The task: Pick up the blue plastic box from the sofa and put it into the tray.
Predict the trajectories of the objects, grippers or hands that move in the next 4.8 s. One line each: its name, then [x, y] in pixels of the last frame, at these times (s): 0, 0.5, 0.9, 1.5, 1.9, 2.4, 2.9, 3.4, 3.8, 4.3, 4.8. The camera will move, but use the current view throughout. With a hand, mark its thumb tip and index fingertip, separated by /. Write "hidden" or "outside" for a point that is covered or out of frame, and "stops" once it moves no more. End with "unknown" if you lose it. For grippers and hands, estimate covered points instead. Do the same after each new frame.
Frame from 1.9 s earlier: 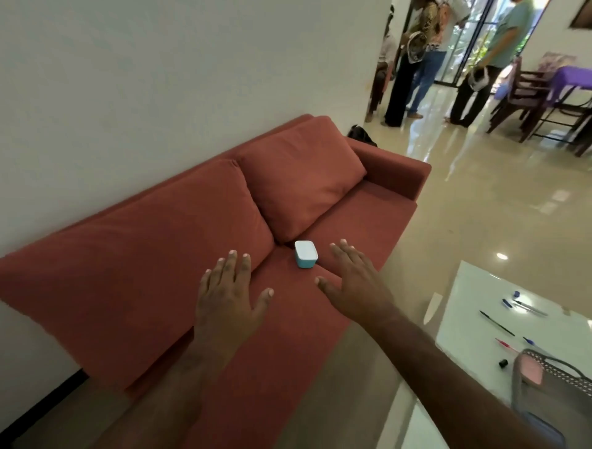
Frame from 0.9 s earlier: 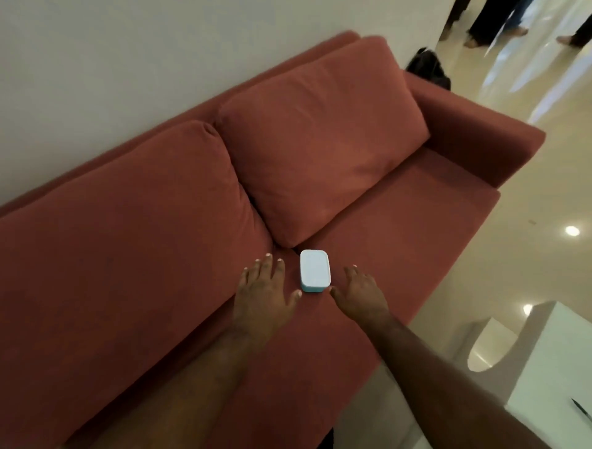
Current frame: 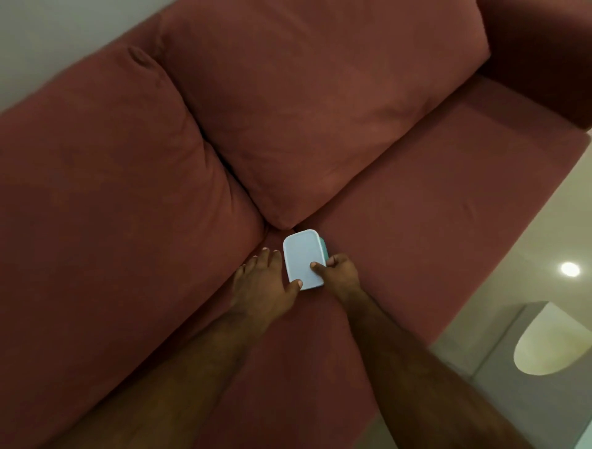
blue plastic box with pale lid: [305, 259] [266, 273] outside hidden hidden hidden hidden hidden hidden hidden hidden
left hand: [298, 276]/[275, 245] [253, 283]/[219, 253] outside unknown
right hand: [313, 265]/[328, 267] [281, 281]/[291, 263] outside unknown

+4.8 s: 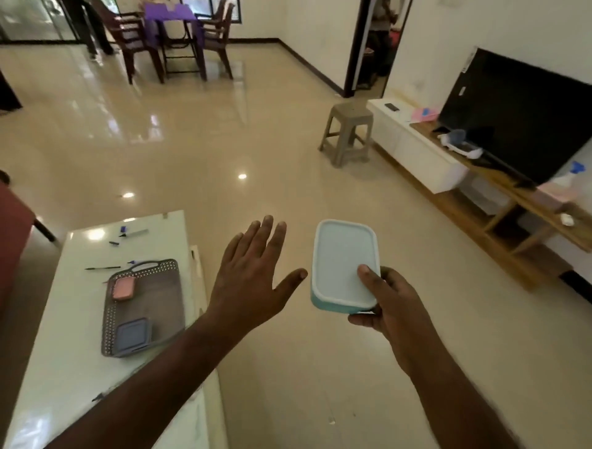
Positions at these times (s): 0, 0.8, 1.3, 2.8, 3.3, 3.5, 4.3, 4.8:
blue plastic box with pale lid: [345, 266] [225, 178] [162, 206] [136, 300] [138, 300] [138, 304] [123, 309] [120, 311]
left hand: [302, 270]/[279, 223] [191, 180]/[170, 170] [128, 222]/[99, 233] [96, 299]/[68, 322] [102, 297]/[78, 321] [104, 298]/[81, 322] [109, 298]/[86, 321] [107, 302]/[79, 323]
right hand: [362, 270]/[360, 270] [229, 170]/[235, 177] [168, 197]/[166, 199] [141, 301]/[142, 301] [129, 290]/[141, 290] [139, 291]/[149, 292] [135, 305]/[150, 307] [116, 290]/[125, 290]

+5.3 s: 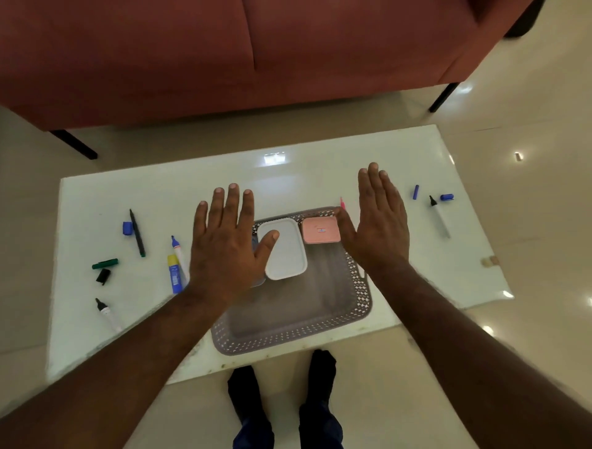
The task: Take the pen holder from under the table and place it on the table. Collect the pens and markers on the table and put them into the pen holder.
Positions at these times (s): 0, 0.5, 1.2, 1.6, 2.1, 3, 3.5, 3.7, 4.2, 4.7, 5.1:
mauve divided pen holder: hidden hidden hidden hidden hidden [513, 367] [443, 252] [425, 246] stops
left hand: [272, 233]/[245, 194] [341, 248]/[316, 216] [452, 323]/[438, 286] [440, 321]/[432, 283] [438, 326]/[432, 289] [462, 336]/[442, 286] [422, 308]/[395, 260] [419, 301]/[391, 255] [443, 285]/[411, 240] [450, 256]/[414, 217] [413, 245]/[386, 213]
right hand: [342, 206]/[369, 171] [411, 241]/[431, 219] [469, 347]/[482, 342] [416, 316]/[426, 315] [401, 300]/[401, 303] [511, 387]/[505, 395] [457, 274]/[452, 283] [436, 268]/[430, 272] [463, 265]/[473, 285] [467, 240]/[479, 228] [448, 236]/[465, 208]

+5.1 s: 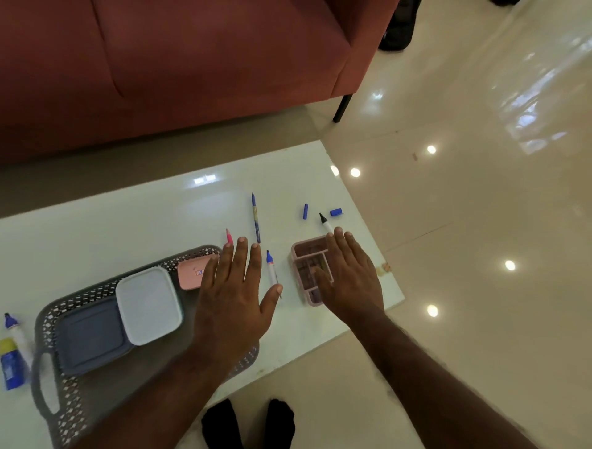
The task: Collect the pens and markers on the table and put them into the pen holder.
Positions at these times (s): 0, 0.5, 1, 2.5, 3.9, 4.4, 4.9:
white marker with black tip: [327, 225] [327, 225] [323, 226] [353, 238] [264, 225] [263, 227] [267, 235]
black marker cap: hidden hidden hidden hidden hidden [196, 227] [234, 233]
left hand: [275, 285]/[251, 251] [309, 255]/[285, 230] [303, 241]/[274, 231] [269, 257]/[255, 253] [214, 251]/[189, 247] [201, 224]/[197, 224] [232, 237]/[235, 227]
right hand: [318, 264]/[333, 232] [348, 219]/[348, 214] [330, 231]/[331, 227] [348, 251]/[351, 251] [263, 227]/[261, 228] [261, 229]/[259, 229] [264, 236]/[260, 231]

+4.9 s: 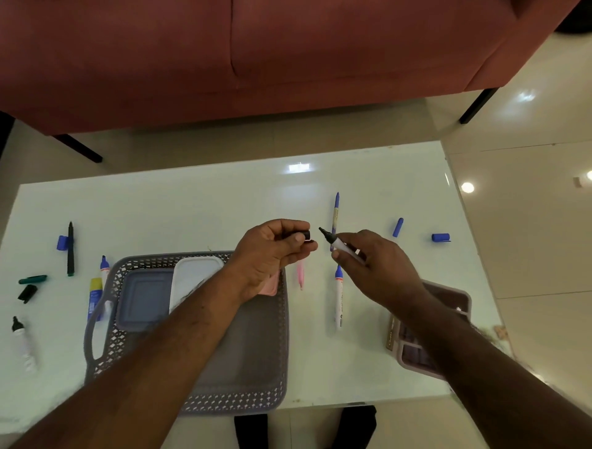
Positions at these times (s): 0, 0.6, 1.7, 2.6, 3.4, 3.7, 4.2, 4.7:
white marker with black tip: [342, 247] [357, 266] [392, 274] [470, 300] [465, 299] stops
black marker cap: [303, 235] [324, 252] [381, 244] [477, 286] hidden hidden [478, 289] [478, 289]
white marker with blue tip: [339, 296] [339, 296] [339, 296] [339, 296] [339, 296] [339, 296] [343, 276] [361, 263]
left hand: [300, 240]/[307, 229] [322, 259]/[329, 248] [382, 243]/[380, 215] [426, 294]/[401, 246] [377, 280]/[354, 239] [348, 289]/[327, 276] [347, 283]/[333, 283] [368, 268]/[353, 270]
right hand: [337, 248]/[334, 240] [345, 265]/[341, 251] [388, 260]/[377, 265] [464, 301]/[473, 296] [465, 218]/[475, 208] [407, 215]/[410, 208] [449, 224]/[443, 217] [442, 243]/[440, 232]

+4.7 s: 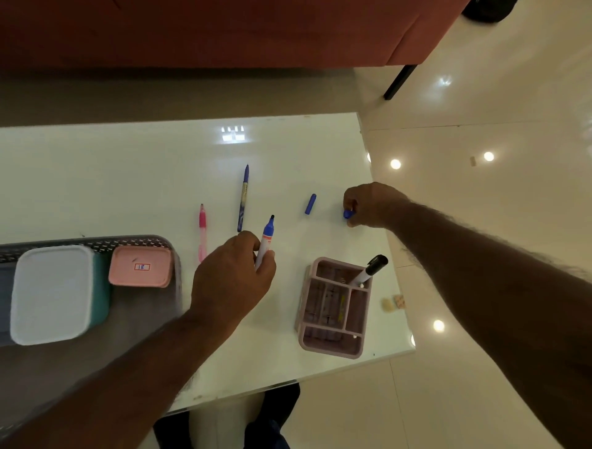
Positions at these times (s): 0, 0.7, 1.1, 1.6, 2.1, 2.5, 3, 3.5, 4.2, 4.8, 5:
white marker with blue tip: [265, 245] [238, 236] [230, 251] [235, 249] [245, 249] [340, 226] [368, 259] [371, 273] [355, 277] hidden hidden
blue marker cap: [349, 213] [285, 172] [272, 193] [272, 212] [273, 221] [369, 188] [380, 232] [386, 238] [363, 263] hidden hidden
left hand: [271, 251]/[256, 253] [264, 231]/[249, 231] [262, 238]/[248, 235] [257, 243]/[250, 236] [252, 245]/[245, 242] [320, 244]/[295, 210] [326, 287]/[303, 230] [331, 281]/[307, 221] [305, 270]/[280, 214] [245, 219]/[236, 190] [247, 205]/[240, 198]
right hand: [352, 221]/[351, 209] [285, 171]/[286, 159] [273, 191]/[274, 181] [276, 205]/[277, 200] [276, 214]/[275, 214] [346, 205]/[355, 184] [362, 247]/[368, 230] [370, 252]/[374, 238] [340, 238]/[348, 218] [307, 206]/[304, 205] [307, 206]/[304, 202]

